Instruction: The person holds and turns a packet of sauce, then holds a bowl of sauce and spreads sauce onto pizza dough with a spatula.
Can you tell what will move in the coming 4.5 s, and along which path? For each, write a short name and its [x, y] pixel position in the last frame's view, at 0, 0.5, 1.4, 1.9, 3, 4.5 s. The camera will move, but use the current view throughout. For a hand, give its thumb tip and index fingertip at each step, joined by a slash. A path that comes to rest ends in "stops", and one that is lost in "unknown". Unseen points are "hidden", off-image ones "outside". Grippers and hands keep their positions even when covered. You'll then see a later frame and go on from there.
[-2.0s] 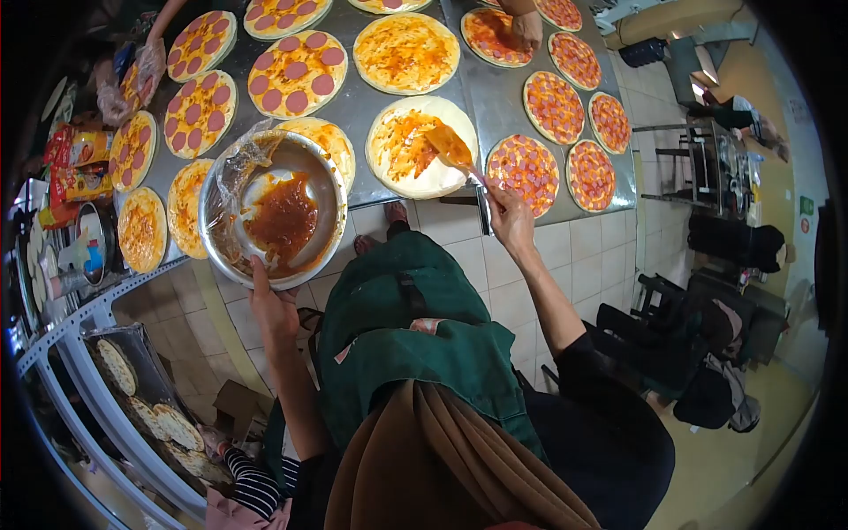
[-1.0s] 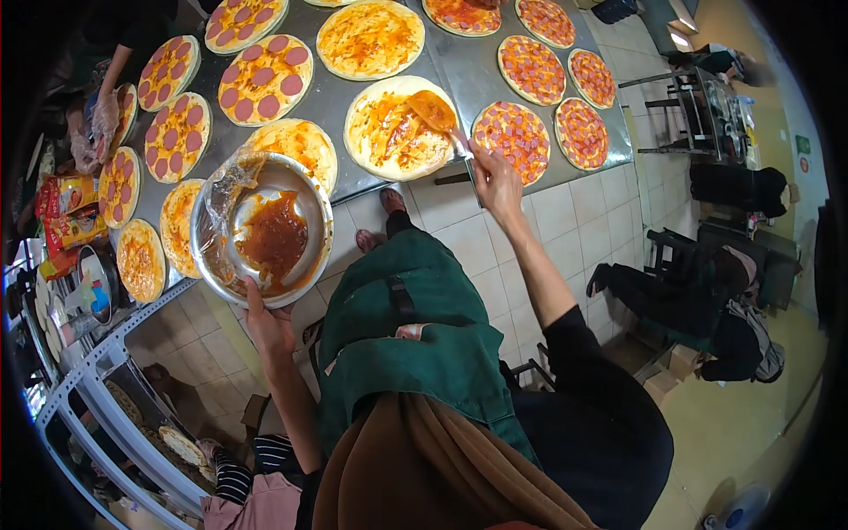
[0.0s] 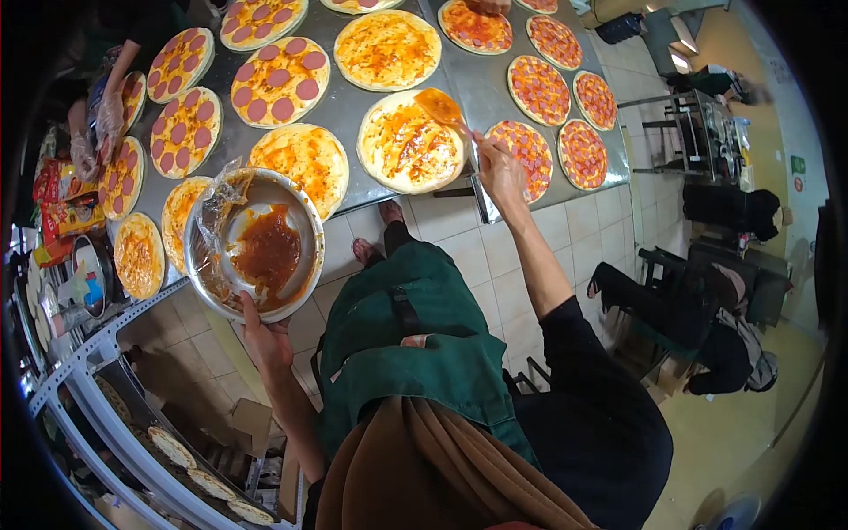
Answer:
steel bowl of red sauce: [254, 245] [253, 253] [251, 255] [254, 255] [256, 268] [258, 283]
sauce-coated spatula with pink handle: [454, 121] [415, 129] [463, 120] [468, 131] [422, 149] [432, 161]
left hand: [242, 294]/[245, 279] [244, 302]/[246, 288] [242, 306]/[243, 291] [246, 305]/[246, 289] [250, 319]/[254, 303] [255, 332]/[255, 316]
right hand: [484, 153]/[478, 136] [443, 165]/[441, 155] [490, 150]/[486, 135] [492, 167]/[491, 151] [459, 175]/[453, 161] [485, 188]/[467, 170]

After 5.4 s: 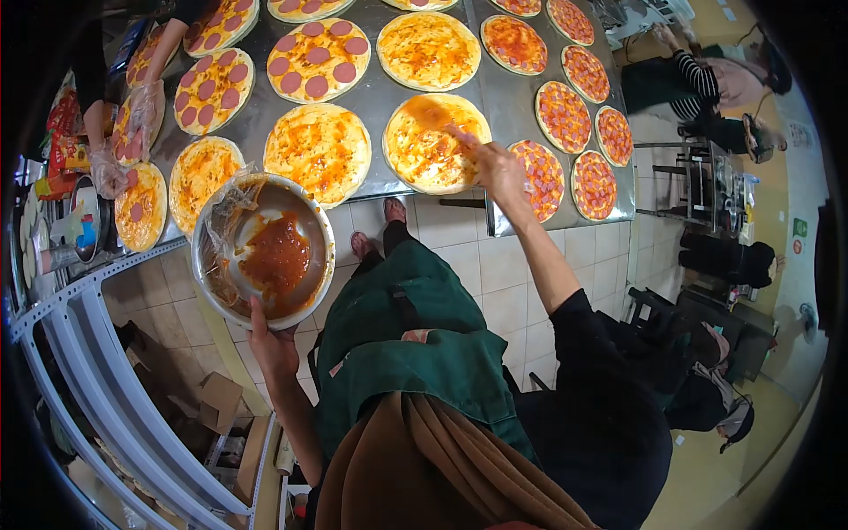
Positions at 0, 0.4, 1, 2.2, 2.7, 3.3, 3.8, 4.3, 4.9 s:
steel bowl of red sauce: [264, 252] [267, 244] [273, 235] [282, 229] [286, 228] [284, 234] [316, 249] [338, 277] [350, 289]
sauce-coated spatula with pink handle: [447, 126] [485, 126] [490, 142] [488, 215] [472, 216] [473, 183] [481, 151] [498, 183] [482, 227]
left hand: [251, 302]/[253, 287] [254, 293]/[254, 280] [256, 285]/[257, 269] [262, 278]/[264, 263] [265, 276]/[266, 261] [269, 283]/[268, 269] [307, 299]/[302, 286] [336, 327]/[331, 311] [349, 335]/[345, 318]
right hand: [486, 160]/[475, 144] [511, 161]/[505, 144] [517, 180]/[514, 164] [504, 250]/[502, 234] [496, 248]/[493, 230] [515, 217]/[504, 197] [523, 184]/[513, 164] [533, 215]/[526, 200] [531, 248]/[518, 232]

